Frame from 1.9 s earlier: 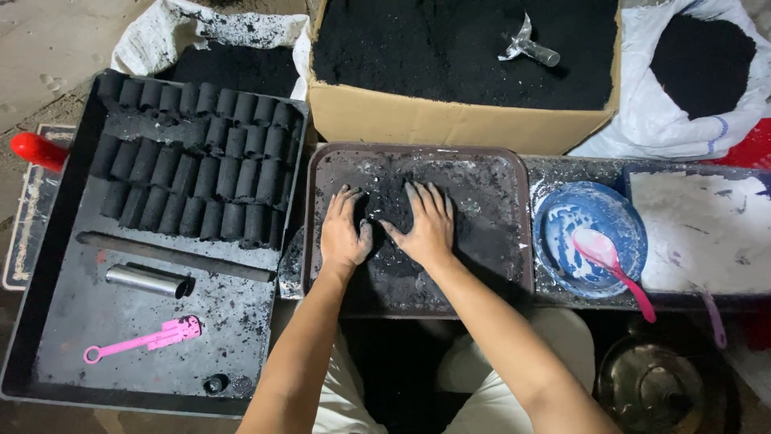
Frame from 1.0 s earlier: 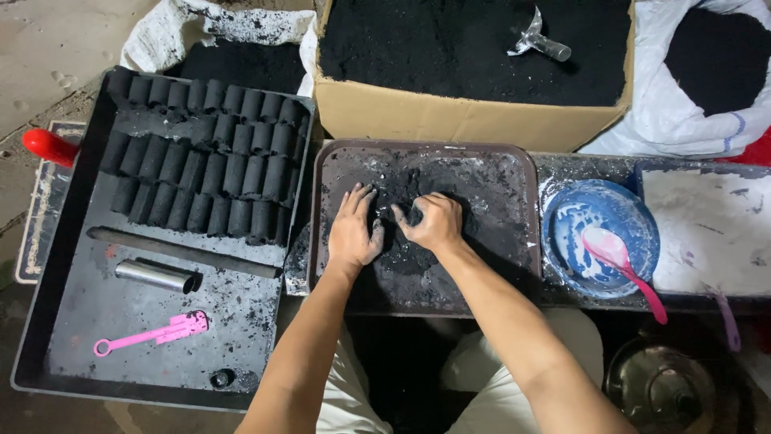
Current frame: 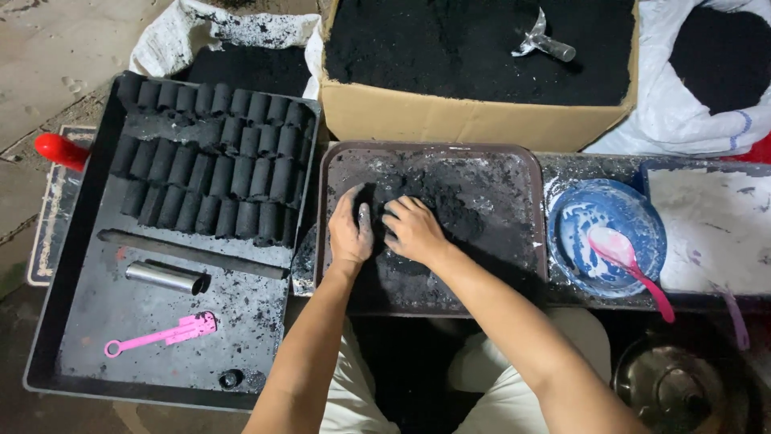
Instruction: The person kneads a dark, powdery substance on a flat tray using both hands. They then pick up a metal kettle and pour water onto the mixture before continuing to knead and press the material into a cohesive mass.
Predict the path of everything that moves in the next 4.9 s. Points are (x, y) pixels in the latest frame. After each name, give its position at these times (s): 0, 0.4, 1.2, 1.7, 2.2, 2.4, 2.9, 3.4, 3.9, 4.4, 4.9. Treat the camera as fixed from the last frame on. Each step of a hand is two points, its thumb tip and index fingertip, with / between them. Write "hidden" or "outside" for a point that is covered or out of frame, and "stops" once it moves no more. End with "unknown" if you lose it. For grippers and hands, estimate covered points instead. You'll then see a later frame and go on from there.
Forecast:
left hand: (362, 205)/(363, 187) (366, 204)/(363, 187) (370, 206)/(365, 186) (372, 207)/(364, 188) (375, 208)/(365, 186) (375, 209)/(365, 187) stops
right hand: (385, 236)/(386, 222) (404, 227)/(401, 212) (396, 230)/(392, 220) (404, 229)/(402, 222) (402, 278)/(410, 196) (401, 253)/(409, 194) (409, 231)/(414, 209) (415, 222)/(422, 208) (413, 211)/(415, 202) (412, 204)/(425, 178) (402, 214)/(405, 207)

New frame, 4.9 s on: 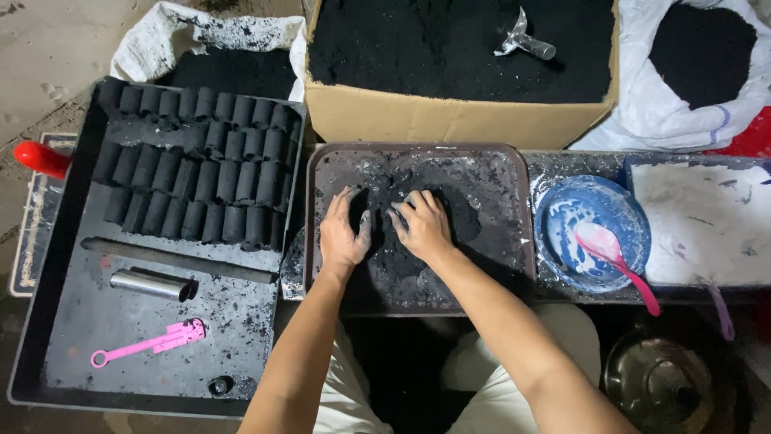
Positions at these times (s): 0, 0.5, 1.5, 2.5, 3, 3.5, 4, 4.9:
left hand: (368, 215)/(358, 193) (367, 216)/(358, 194) (366, 215)/(359, 194) (368, 216)/(361, 195) (374, 211)/(364, 187) (411, 215)/(408, 189) (409, 215)/(400, 187) (404, 231)/(397, 200)
right hand: (391, 214)/(394, 207) (396, 210)/(404, 211) (382, 265)/(381, 201) (420, 217)/(422, 218) (409, 197)/(401, 183) (414, 215)/(408, 204) (415, 210)/(406, 194) (407, 237)/(401, 213)

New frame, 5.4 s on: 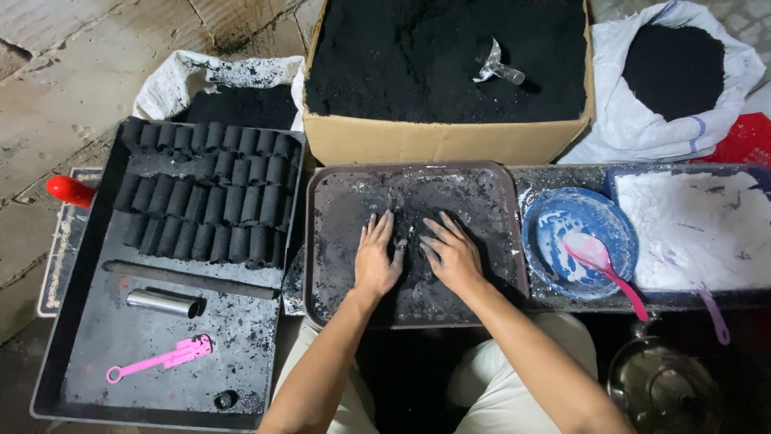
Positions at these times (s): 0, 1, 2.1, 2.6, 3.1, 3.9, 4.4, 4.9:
left hand: (405, 247)/(392, 215) (403, 232)/(387, 203) (396, 257)/(387, 227) (405, 279)/(398, 243) (413, 256)/(402, 223) (411, 260)/(377, 224) (398, 249)/(383, 225) (433, 221)/(423, 198)
right hand: (422, 245)/(421, 239) (414, 248)/(412, 226) (411, 267)/(405, 245) (414, 266)/(408, 240) (416, 244)/(418, 220) (414, 254)/(431, 221) (424, 236)/(429, 216) (425, 230)/(421, 225)

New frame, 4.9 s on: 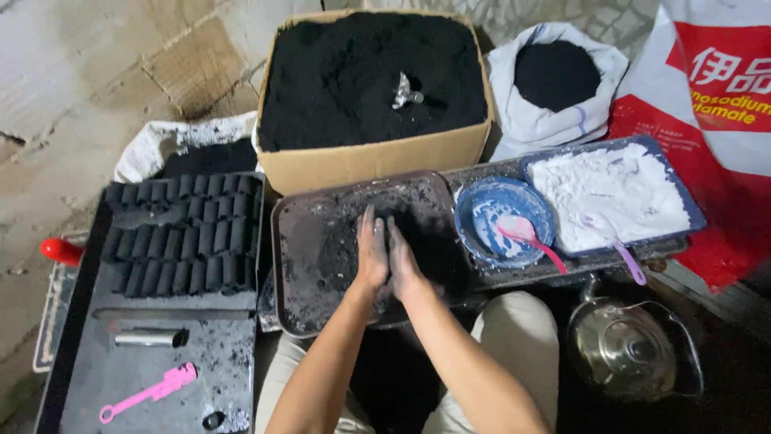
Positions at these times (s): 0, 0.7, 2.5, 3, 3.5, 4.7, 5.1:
metal kettle: (623, 350) (623, 350) (634, 365) (637, 348) (642, 320) (429, 298) (431, 301)
left hand: (378, 221)/(370, 206) (348, 255)/(318, 238) (367, 287)/(311, 254) (356, 300)/(315, 255) (355, 299)/(318, 255) (343, 302)/(314, 258) (345, 301)/(316, 258)
right hand: (382, 236)/(380, 234) (541, 221)/(534, 222) (685, 346)/(703, 374) unknown

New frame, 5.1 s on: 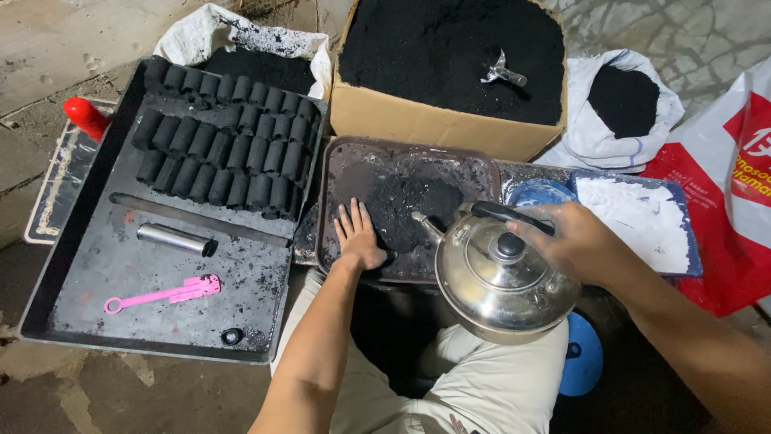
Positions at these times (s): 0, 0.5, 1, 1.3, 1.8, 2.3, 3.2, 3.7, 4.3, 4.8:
metal kettle: (505, 276) (504, 279) (506, 277) (499, 272) (494, 246) (514, 240) (558, 248) (575, 271) (548, 282) (537, 264)
right hand: (513, 228)/(516, 225) (510, 230)/(513, 221) (501, 225)/(505, 215) (495, 222)/(498, 213) (485, 187)/(490, 181) (513, 170)/(518, 167) (561, 165)/(577, 162) (578, 190)/(588, 190) (544, 213)/(553, 210) (535, 194)/(545, 188)

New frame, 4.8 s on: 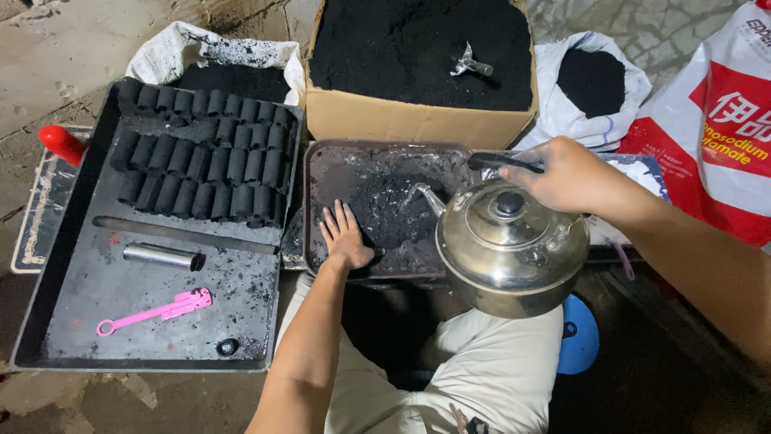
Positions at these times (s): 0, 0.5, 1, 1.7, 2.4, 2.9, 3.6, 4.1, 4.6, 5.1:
metal kettle: (511, 245) (528, 233) (519, 249) (499, 236) (550, 237) (601, 316) (647, 388) (612, 359) (594, 335) (592, 331)
left hand: (367, 253)/(346, 208) (363, 254)/(344, 207) (366, 255)/(344, 209) (367, 254)/(345, 208) (367, 255)/(343, 206) (357, 256)/(339, 206) (363, 255)/(330, 205) (346, 253)/(328, 204) stops
right hand: (501, 177)/(512, 171) (524, 173)/(527, 166) (513, 187)/(517, 181) (476, 171)/(484, 164) (604, 185)/(620, 190) unknown

